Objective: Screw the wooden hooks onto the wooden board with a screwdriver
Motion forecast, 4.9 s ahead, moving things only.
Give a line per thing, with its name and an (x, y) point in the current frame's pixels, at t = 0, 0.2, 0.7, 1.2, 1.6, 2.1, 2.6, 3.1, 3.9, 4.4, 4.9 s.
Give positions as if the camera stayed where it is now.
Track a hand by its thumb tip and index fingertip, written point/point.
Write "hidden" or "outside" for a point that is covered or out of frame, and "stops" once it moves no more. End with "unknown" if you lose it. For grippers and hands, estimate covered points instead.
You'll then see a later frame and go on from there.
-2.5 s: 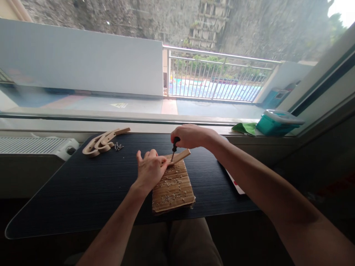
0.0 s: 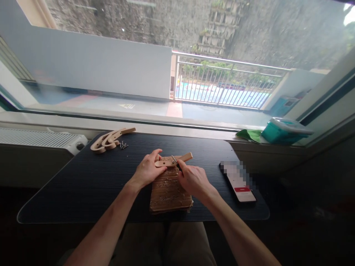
black-handled screwdriver: (177, 165) (176, 162) (179, 159) (174, 163) (180, 158) (184, 148) (186, 152) (179, 152) (180, 150) (180, 147) (177, 155)
left hand: (166, 166)/(162, 151) (165, 165)/(161, 162) (165, 165)/(160, 163) (165, 166)/(163, 157) (165, 166)/(163, 158) (166, 168)/(164, 156) (165, 167)/(162, 153) (165, 167)/(162, 154) (164, 167)/(163, 156) (165, 167)/(163, 158) (165, 167)/(162, 161)
right hand: (181, 171)/(177, 164) (178, 167)/(177, 165) (181, 168)/(178, 165) (181, 169)/(178, 165) (179, 169)/(178, 167) (186, 152)/(182, 148) (181, 151)/(181, 152) (179, 146)/(180, 147) (179, 145)/(180, 146) (182, 150)/(178, 146) (183, 153)/(177, 156)

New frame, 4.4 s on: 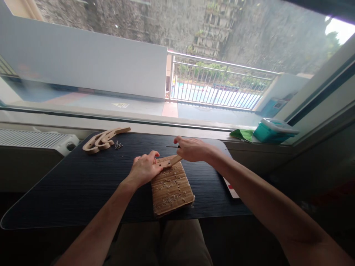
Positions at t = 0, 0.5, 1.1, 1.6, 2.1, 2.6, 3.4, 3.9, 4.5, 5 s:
black-handled screwdriver: (176, 146) (174, 154) (172, 156) (169, 160) (170, 158) (170, 157) (170, 151) stops
right hand: (179, 149)/(175, 145) (179, 152)/(173, 155) (177, 152)/(172, 155) (171, 153)/(167, 156) (172, 152)/(169, 154) (176, 154)/(170, 151) (173, 151)/(167, 149) (176, 147)/(171, 149) (174, 148)/(168, 150) (169, 149)/(171, 148)

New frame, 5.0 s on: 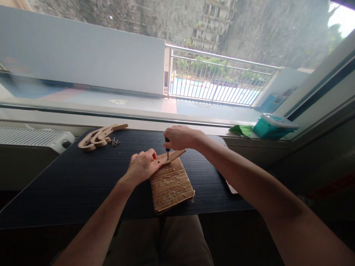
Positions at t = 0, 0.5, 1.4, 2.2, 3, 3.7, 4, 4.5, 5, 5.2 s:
wooden board: (171, 184) (171, 184) (171, 184) (171, 184) (163, 181) stops
left hand: (160, 163)/(155, 161) (160, 163)/(155, 161) (160, 163)/(155, 161) (160, 162)/(156, 160) (157, 157)/(154, 142) (156, 159)/(153, 149) stops
right hand: (167, 146)/(169, 144) (173, 143)/(168, 145) (174, 145)/(170, 146) (173, 145)/(170, 147) (169, 142)/(170, 144) (172, 145)/(170, 146) (172, 146)/(169, 144) (175, 144)/(170, 146) (171, 146)/(171, 146) (174, 145)/(168, 146)

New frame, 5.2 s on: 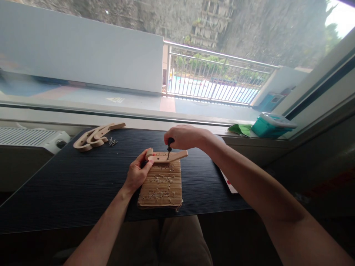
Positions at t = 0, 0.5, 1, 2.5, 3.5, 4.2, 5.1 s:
wooden board: (162, 183) (162, 182) (162, 182) (167, 184) stops
left hand: (153, 160)/(150, 149) (153, 160)/(150, 149) (153, 160)/(150, 149) (154, 165)/(154, 153) (158, 165)/(156, 157) stops

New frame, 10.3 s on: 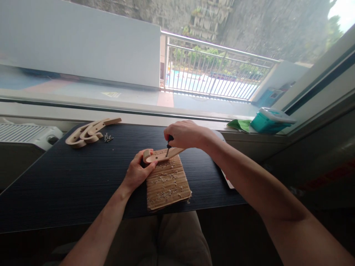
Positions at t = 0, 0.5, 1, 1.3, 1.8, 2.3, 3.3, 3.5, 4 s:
black-handled screwdriver: (169, 145) (168, 148) (169, 145) (168, 147) (170, 155) (171, 152) (165, 156) (168, 156) (168, 153)
curved wooden hook: (164, 156) (164, 156) (164, 155) (164, 155) (165, 163) (164, 163) (161, 164) (163, 163) (164, 163)
wooden board: (168, 181) (167, 181) (168, 181) (168, 181) (167, 193) stops
left hand: (156, 161)/(153, 153) (157, 161)/(153, 155) (156, 161)/(153, 155) (157, 161)/(153, 153) (159, 167)/(159, 158) stops
right hand: (171, 142)/(168, 142) (170, 144)/(169, 144) (171, 144)/(167, 141) (168, 144)/(168, 143) (170, 150)/(171, 150) (173, 149)/(173, 150) (165, 149)/(164, 150) (166, 148)/(168, 148) (171, 149)/(167, 149)

